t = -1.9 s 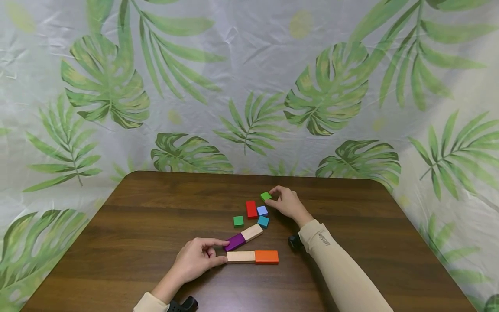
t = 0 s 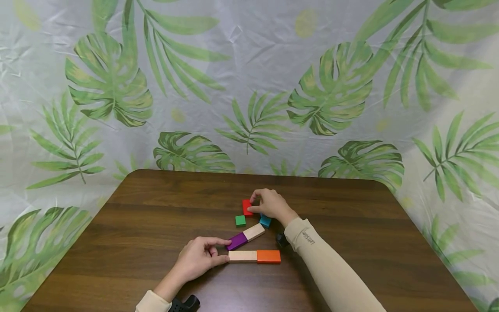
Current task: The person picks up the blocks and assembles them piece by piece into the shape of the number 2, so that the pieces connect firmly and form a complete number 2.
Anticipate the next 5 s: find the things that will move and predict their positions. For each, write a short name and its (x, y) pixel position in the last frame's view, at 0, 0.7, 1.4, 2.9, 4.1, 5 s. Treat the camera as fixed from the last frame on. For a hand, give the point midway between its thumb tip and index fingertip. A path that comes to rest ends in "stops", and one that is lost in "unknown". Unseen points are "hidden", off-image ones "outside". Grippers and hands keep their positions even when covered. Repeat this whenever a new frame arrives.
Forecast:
light green square block: (267, 197) (267, 197) (268, 196) (262, 197) (256, 201) (255, 203)
right hand: (252, 206) (258, 198) (271, 195) (266, 196) (260, 198) (258, 199)

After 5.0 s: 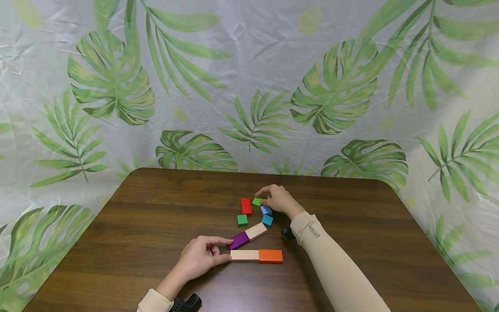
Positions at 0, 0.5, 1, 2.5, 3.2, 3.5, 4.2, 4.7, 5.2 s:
right hand: (260, 199) (260, 199) (261, 198) (246, 205) (244, 205) (246, 206) (249, 204) stops

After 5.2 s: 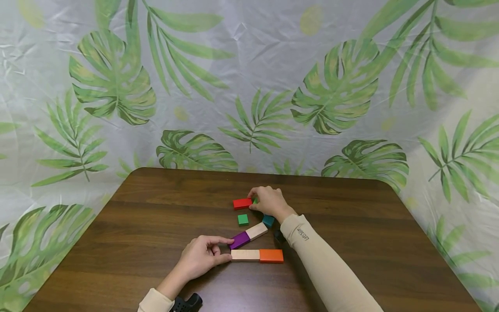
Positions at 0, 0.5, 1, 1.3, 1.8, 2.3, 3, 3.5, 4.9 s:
green square block: (242, 219) (242, 219) (242, 219) (242, 219) (242, 219) (242, 219) (242, 219) (239, 218) (230, 213)
right hand: (252, 202) (252, 202) (252, 202) (252, 202) (254, 200) (255, 200) (248, 219) (242, 218) (232, 211)

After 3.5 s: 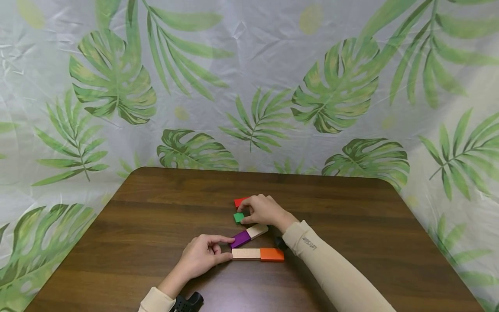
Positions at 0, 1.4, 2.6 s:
right hand: (243, 217) (233, 211) unknown

